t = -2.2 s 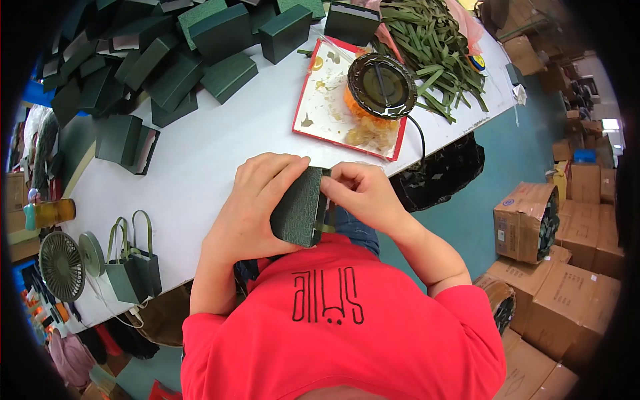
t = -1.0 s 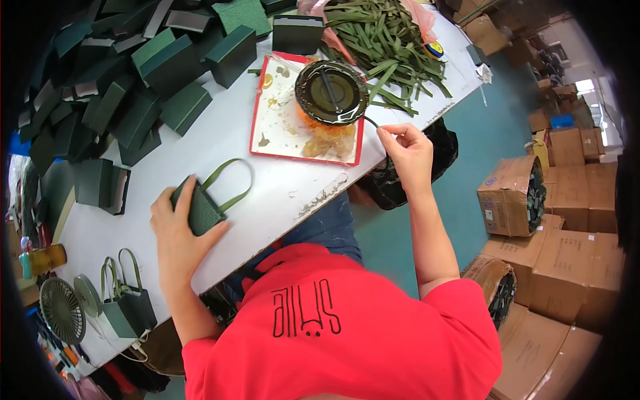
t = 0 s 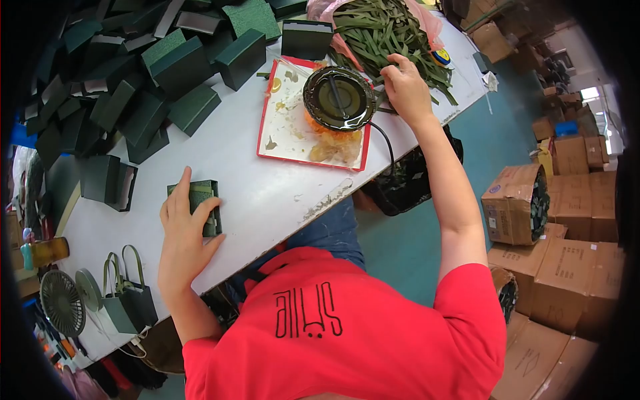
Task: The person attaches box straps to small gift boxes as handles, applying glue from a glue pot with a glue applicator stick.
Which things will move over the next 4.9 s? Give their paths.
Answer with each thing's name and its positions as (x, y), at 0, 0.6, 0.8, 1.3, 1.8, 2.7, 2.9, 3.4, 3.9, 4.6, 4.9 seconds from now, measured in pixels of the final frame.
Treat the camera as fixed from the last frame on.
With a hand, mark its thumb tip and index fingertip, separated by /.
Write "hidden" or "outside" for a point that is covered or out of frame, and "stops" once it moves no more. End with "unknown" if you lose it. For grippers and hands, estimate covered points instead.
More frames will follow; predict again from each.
dark green gift box: (200, 207) (205, 211) (206, 210) (207, 210) (218, 207) (225, 204) (239, 208) (253, 213) (258, 216) (248, 206) (231, 210)
olive green strap: (203, 189) (202, 191) (203, 191) (203, 191) (223, 210) (223, 205) (237, 210) (253, 215) (260, 218) (248, 211) (228, 215)
olive green strap: hidden hidden hidden hidden (380, 135) (363, 140) (316, 187) (281, 228) (287, 232) (303, 199) (314, 191)
left hand: (218, 237)/(214, 208) (221, 239)/(214, 203) (223, 238)/(215, 202) (224, 237)/(215, 202) (235, 234)/(226, 195) (245, 232)/(220, 177) (260, 239)/(237, 173) (272, 247)/(257, 176) (273, 245)/(262, 184) (265, 237)/(243, 173) (251, 239)/(226, 181)
right hand: (390, 80)/(384, 72) (390, 74)/(387, 66) (398, 78)/(395, 67) (385, 72)/(382, 68) (373, 137)/(369, 140) (367, 139)/(367, 147) (321, 189)/(322, 194) (277, 228)/(290, 232) (281, 226)/(293, 234) (332, 177)/(316, 173) (372, 161)/(358, 154)

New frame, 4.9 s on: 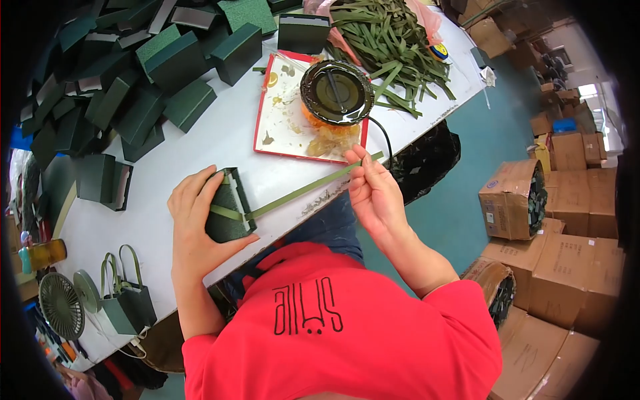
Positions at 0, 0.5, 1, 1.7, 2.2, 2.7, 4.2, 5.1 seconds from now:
dark green gift box: (228, 207) (245, 209) (271, 211) (272, 210) (269, 215) (273, 222) (181, 213) hidden
olive green strap: (225, 212) (244, 214) (272, 218) (274, 217) (268, 219) (273, 226) (202, 183) hidden
olive green strap: (312, 186) (315, 185) (328, 185) (327, 189) (311, 215) (316, 234) (213, 199) hidden
left hand: (249, 236)/(222, 177) (265, 240)/(243, 179) (288, 247)/(273, 182) (290, 247)/(274, 183) (289, 249)/(268, 172) (292, 257)/(276, 179) (212, 230)/(181, 190) (113, 245)/(90, 234)
right hand: (371, 155)/(357, 149) (374, 130)/(365, 129) (368, 127)/(363, 133) (363, 120)/(366, 131) (324, 183)/(329, 186) (295, 196)/(306, 200) (356, 148)/(348, 140) (370, 144)/(369, 137)

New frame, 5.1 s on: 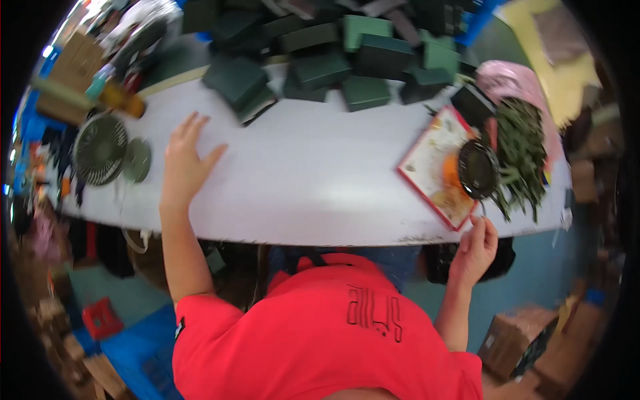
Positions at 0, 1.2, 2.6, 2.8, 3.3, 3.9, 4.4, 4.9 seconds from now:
dark green gift box: (238, 80) (320, 194) (359, 196) (360, 196) (368, 197) (391, 221) (393, 229) (385, 216)
olive green strap: hidden hidden (473, 215) (473, 210) (480, 211) (399, 243) (395, 253) (411, 241)
left hand: (221, 146)/(205, 119) (330, 203)/(313, 175) (355, 226)/(378, 173) (355, 226)/(377, 172) (364, 225)/(379, 164) (379, 248)/(416, 190) (376, 250)/(418, 202) (374, 241)/(409, 187)
right hand: (479, 222)/(481, 216) (509, 179)/(506, 167) (482, 204)/(476, 207) (480, 201)/(474, 207) (478, 211)/(474, 218) (401, 245)/(405, 252) (394, 250)/(400, 263) (431, 229)/(420, 234)

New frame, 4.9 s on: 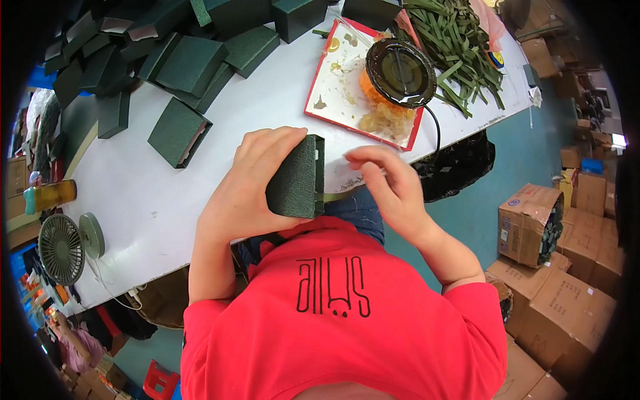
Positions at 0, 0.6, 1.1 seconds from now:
olive green strap: (340, 194) (361, 177) (366, 172)
left hand: (300, 210)/(304, 134) (293, 213)/(286, 133) (297, 214)/(295, 141)
right hand: (361, 169)/(354, 178) (421, 155)/(404, 145) (425, 131)/(415, 132)

